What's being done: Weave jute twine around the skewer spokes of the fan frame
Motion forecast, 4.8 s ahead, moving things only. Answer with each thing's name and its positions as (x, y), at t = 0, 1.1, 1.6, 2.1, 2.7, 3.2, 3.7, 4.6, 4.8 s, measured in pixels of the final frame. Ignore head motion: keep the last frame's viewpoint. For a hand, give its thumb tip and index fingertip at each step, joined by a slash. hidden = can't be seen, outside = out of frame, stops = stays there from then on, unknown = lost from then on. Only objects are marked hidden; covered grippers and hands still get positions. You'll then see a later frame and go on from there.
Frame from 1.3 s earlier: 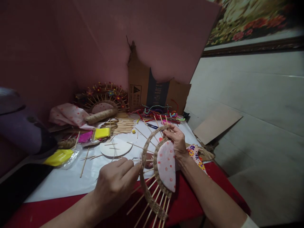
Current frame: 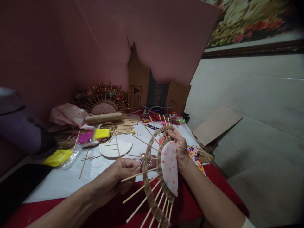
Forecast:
semicircular skewer fan frame with dotted fabric center: (161, 170) (158, 170) (152, 165) (148, 158) (150, 158) (151, 161) (143, 170) (141, 171) (141, 171)
left hand: (143, 168)/(141, 177) (142, 160)/(147, 166) (138, 153)/(138, 164) (132, 148)/(128, 161) (133, 154)/(133, 159) (144, 161)/(147, 163) (119, 141)/(129, 135) (115, 139)/(128, 136) (114, 140)/(130, 136)
right hand: (168, 131)/(169, 126) (165, 133)/(166, 126) (164, 131)/(162, 129) (156, 141)/(145, 139) (158, 140)/(145, 143) (160, 137)/(142, 150) (151, 144)/(138, 159) (148, 148)/(138, 163) (147, 149)/(139, 163)

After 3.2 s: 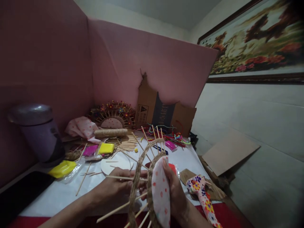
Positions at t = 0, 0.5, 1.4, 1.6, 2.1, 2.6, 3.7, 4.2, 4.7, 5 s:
semicircular skewer fan frame with dotted fabric center: (151, 187) (142, 197) (139, 198) (139, 198) (139, 200) (139, 199) (138, 202) (141, 201) (144, 196) (144, 193)
left hand: (144, 186)/(146, 189) (122, 159)/(132, 155) (118, 157)/(132, 155) (118, 157)/(133, 156) (117, 156)/(130, 155) (117, 154)/(131, 155) (113, 147)/(127, 153) (122, 160)/(132, 159) (130, 180)/(143, 167) (128, 181)/(140, 171)
right hand: (163, 161)/(143, 173) (153, 167)/(138, 183) (150, 172)/(137, 187) (148, 173)/(138, 188) (147, 175)/(136, 191) (148, 175)/(138, 191) (146, 178)/(138, 193) (150, 172)/(140, 188) (155, 163)/(142, 177) (155, 163)/(142, 178)

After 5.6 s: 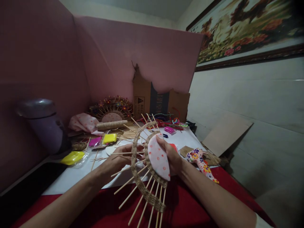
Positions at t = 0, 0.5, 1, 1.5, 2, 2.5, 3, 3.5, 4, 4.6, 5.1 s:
semicircular skewer fan frame with dotted fabric center: (150, 162) (152, 160) (155, 155) (159, 151) (159, 149) (157, 146) (157, 146) (158, 146) (160, 145) (161, 148) (160, 152)
left hand: (140, 162)/(146, 149) (140, 155)/(143, 155) (140, 153)/(141, 155) (138, 154)/(142, 151) (133, 152)/(138, 152) (135, 156)/(138, 154) (136, 157)/(141, 154) (136, 155)/(140, 153) (135, 154)/(138, 151) (141, 152)/(138, 167) (145, 158)/(139, 167)
right hand: (157, 138)/(148, 146) (158, 137)/(150, 144) (163, 134)/(156, 140) (167, 131)/(162, 135) (168, 130)/(165, 134) (168, 131)/(162, 135) (168, 131)/(162, 135) (168, 130)/(163, 135) (172, 129)/(166, 130) (171, 130)/(167, 133) (168, 133)/(162, 138)

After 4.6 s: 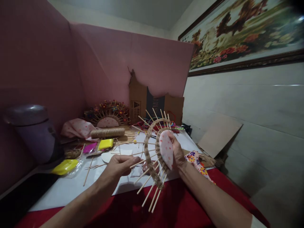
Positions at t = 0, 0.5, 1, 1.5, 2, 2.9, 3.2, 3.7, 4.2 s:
semicircular skewer fan frame with dotted fabric center: (159, 153) (158, 156) (157, 160) (158, 162) (158, 160) (159, 148) (160, 146) stops
left hand: (139, 158)/(136, 173) (143, 163)/(137, 173) (145, 166)/(139, 172) (145, 175)/(149, 181) (147, 171)/(148, 178) (141, 165)/(147, 164) (139, 166)/(145, 164) (137, 168)/(142, 166) (136, 167)/(141, 167)
right hand: (168, 134)/(164, 136) (165, 136)/(159, 142) (163, 139)/(154, 146) (162, 140)/(152, 146) (163, 137)/(157, 143) (167, 134)/(163, 135) (169, 132)/(165, 135) stops

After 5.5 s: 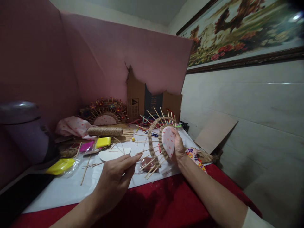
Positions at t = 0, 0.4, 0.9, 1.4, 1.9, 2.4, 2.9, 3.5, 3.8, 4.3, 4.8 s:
spool of jute twine: (105, 132) (105, 132) (105, 132) (108, 133) (109, 133) (109, 133) (109, 133) (109, 133) (109, 133) (111, 133) (112, 133)
left hand: (136, 165)/(144, 157) (141, 166)/(148, 168) (141, 166)/(148, 162) (144, 171)/(150, 180) (133, 164)/(142, 163) (136, 167)/(142, 165) (137, 170)/(145, 168) (137, 170)/(146, 163) (141, 171)/(153, 165) (144, 171)/(151, 160) (146, 168)/(150, 164)
right hand: (176, 128)/(168, 128) (169, 131)/(165, 131) (170, 131)/(164, 132) (173, 130)/(167, 130) (174, 128)/(168, 129) (174, 128)/(168, 129) (172, 129)/(166, 131) (175, 129)/(169, 129) stops

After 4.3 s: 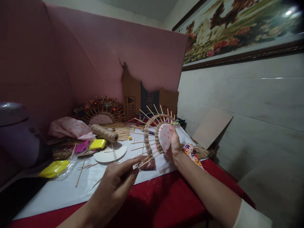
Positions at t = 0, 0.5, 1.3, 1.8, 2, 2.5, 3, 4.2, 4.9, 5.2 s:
semicircular skewer fan frame with dotted fabric center: (159, 137) (159, 137) (152, 143) (157, 139) (158, 137) (159, 137) (159, 137) (155, 136) stops
left hand: (139, 170)/(147, 159) (141, 168)/(145, 163) (150, 168)/(148, 178) (145, 168)/(150, 171) (143, 171)/(150, 170) (139, 172)/(142, 173) (137, 173)/(139, 175) (138, 173)/(143, 172) (134, 173)/(141, 172) (135, 174)/(142, 175)
right hand: (170, 126)/(165, 126) (170, 126)/(165, 126) (163, 129)/(157, 131) (168, 128)/(162, 128) (169, 127)/(163, 127) stops

